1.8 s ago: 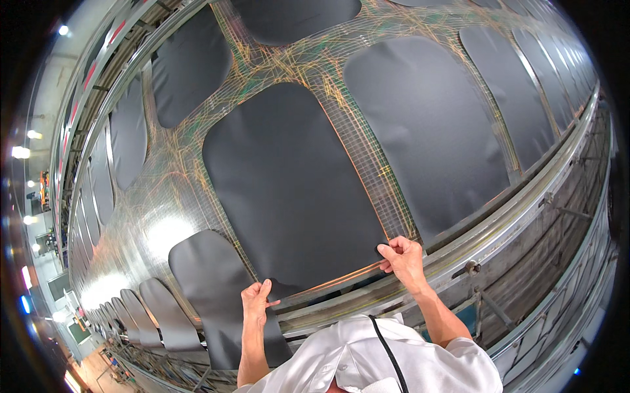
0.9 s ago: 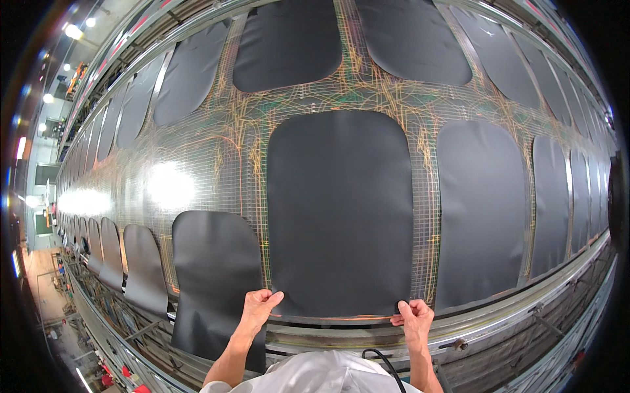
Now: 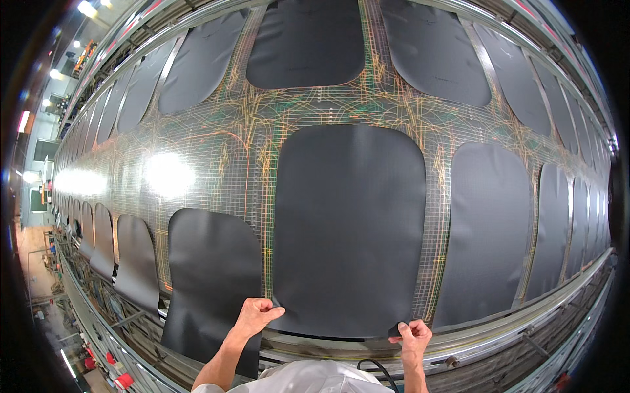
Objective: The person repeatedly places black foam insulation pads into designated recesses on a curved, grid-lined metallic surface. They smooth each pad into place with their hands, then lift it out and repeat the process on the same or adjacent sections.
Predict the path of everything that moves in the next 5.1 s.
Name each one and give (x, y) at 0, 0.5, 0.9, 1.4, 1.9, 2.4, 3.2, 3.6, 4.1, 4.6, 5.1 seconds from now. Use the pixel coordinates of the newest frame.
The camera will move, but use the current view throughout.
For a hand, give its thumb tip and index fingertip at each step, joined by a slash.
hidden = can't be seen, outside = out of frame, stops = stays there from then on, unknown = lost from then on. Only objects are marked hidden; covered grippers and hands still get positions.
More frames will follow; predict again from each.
left hand: (282, 310)/(264, 317) (282, 311)/(266, 318) (282, 312)/(265, 318) (281, 312)/(264, 318) (281, 310)/(264, 317) (278, 308)/(265, 316) (270, 299)/(259, 304) (272, 300)/(262, 304) (341, 315)/(337, 283) (331, 153)/(321, 131) (173, 305)/(165, 302)
right hand: (403, 322)/(405, 329) (403, 322)/(405, 329) (402, 323)/(405, 329) (401, 323)/(403, 329) (400, 322)/(403, 328) (399, 321)/(401, 329) (394, 320)/(394, 327) (393, 319)/(394, 327) (341, 299)/(334, 276) (365, 173)/(374, 147) (310, 355)/(308, 348)

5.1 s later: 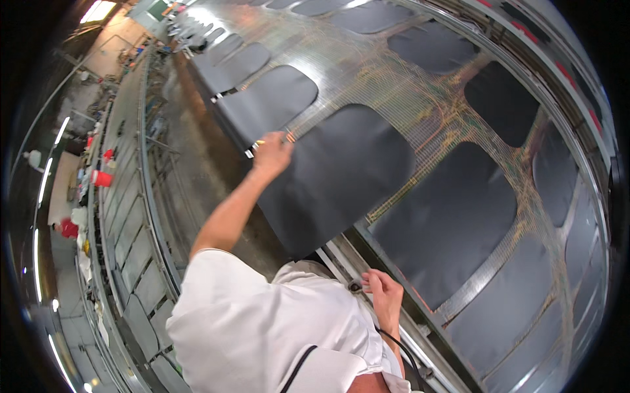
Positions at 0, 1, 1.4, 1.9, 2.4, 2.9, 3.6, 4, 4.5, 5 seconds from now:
black foam pad with rounded corners: (335, 177) (331, 144) (373, 89) (421, 14) (387, 124) (382, 133) (379, 138) (380, 140) stops
left hand: (294, 148)/(287, 141) (268, 98)/(265, 103) (323, 22)/(323, 28) outside (317, 113)/(310, 117) (309, 126)/(301, 131) (306, 132)/(298, 137) (304, 135)/(295, 138) stops
right hand: (375, 274)/(372, 269) (365, 185)/(357, 188) (459, 98)/(455, 104) (510, 13)/(513, 21) (383, 180)/(376, 184) (366, 198)/(361, 202) (362, 206)/(356, 212) (361, 207)/(355, 215) stops

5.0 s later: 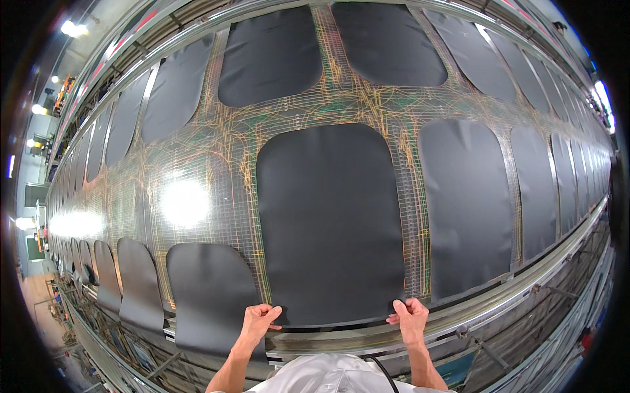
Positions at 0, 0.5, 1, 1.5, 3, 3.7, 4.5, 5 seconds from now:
black foam pad with rounded corners: (211, 295) (211, 295) (211, 295) (211, 295) (211, 295) (211, 295) (188, 324) (181, 323)
left hand: (279, 307)/(276, 318) (279, 306)/(276, 317) (276, 305)/(275, 315) (275, 304)/(274, 314) (302, 199)/(295, 174) (174, 315)/(167, 308) (165, 339)/(170, 338) (127, 319)/(134, 319)
right hand: (397, 300)/(400, 309) (398, 299)/(398, 308) (399, 297)/(397, 307) (397, 297)/(396, 306) (334, 278)/(335, 250) (293, 343)/(304, 325) (267, 357)/(280, 349) (239, 355)/(239, 349)

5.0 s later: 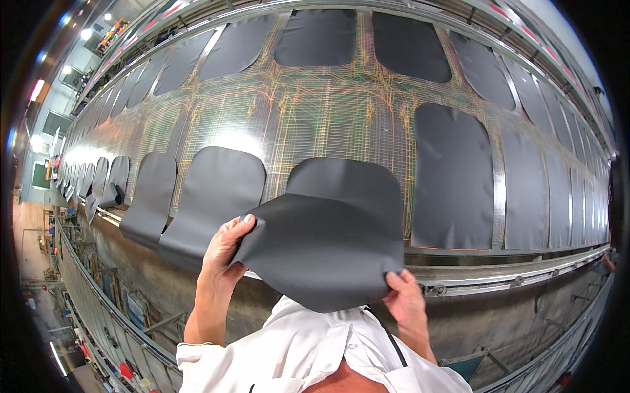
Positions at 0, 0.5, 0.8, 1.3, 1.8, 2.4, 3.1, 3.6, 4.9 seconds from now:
black foam pad with rounded corners: (325, 234) (304, 169) (353, 64) (337, 125) (340, 160) (338, 164) stops
left hand: (253, 214)/(261, 218) (166, 121)/(179, 119) (228, 9)/(240, 12) (263, 145)/(259, 150) (277, 194)/(270, 201) (275, 205)/(269, 213) (276, 216)/(273, 223) (278, 219)/(274, 226) (277, 221)/(271, 228)
right hand: (393, 269)/(389, 265) (472, 106)/(457, 103) outside (396, 158)/(403, 170) (383, 210)/(384, 216) (383, 219)/(385, 226) (388, 229)/(391, 235) (391, 232)/(394, 238) (390, 234)/(392, 240)

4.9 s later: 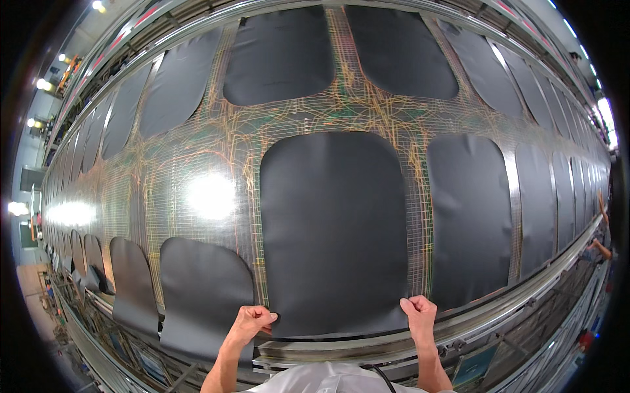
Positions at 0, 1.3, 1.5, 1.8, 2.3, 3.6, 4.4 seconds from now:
black foam pad with rounded corners: (205, 293) (205, 293) (205, 293) (205, 293) (205, 293) (139, 293) (122, 162)
left hand: (275, 314)/(271, 322) (344, 332)/(355, 306) (360, 259)/(369, 228) (281, 156)/(272, 135) (194, 311)/(182, 301) (68, 281)/(73, 284) (57, 214)/(70, 209)
right hand: (403, 301)/(406, 307) (343, 291)/(332, 271) (346, 184)/(337, 161) (322, 204)/(324, 176) (290, 361)/(288, 352) (116, 345)/(135, 364) (85, 200)/(95, 191)

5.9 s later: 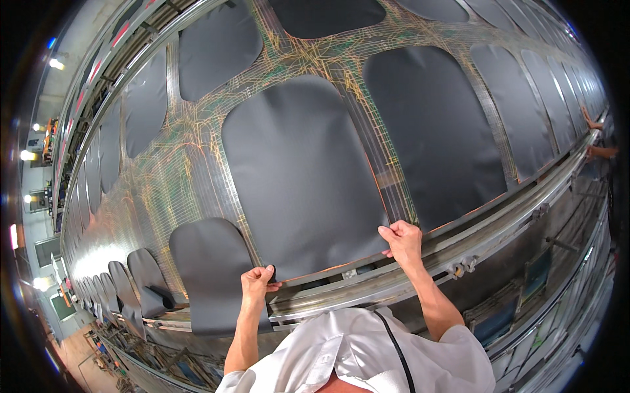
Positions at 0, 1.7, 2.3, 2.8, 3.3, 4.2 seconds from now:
left hand: (270, 265)/(270, 276) (280, 272)/(278, 283) (278, 272)/(274, 284) (274, 269)/(270, 281) (276, 269)/(275, 282) (251, 124)/(235, 111)
right hand: (381, 226)/(387, 234) (392, 232)/(398, 238) (390, 232)/(397, 240) (385, 230)/(390, 238) (387, 230)/(397, 233) (297, 174)/(294, 146)

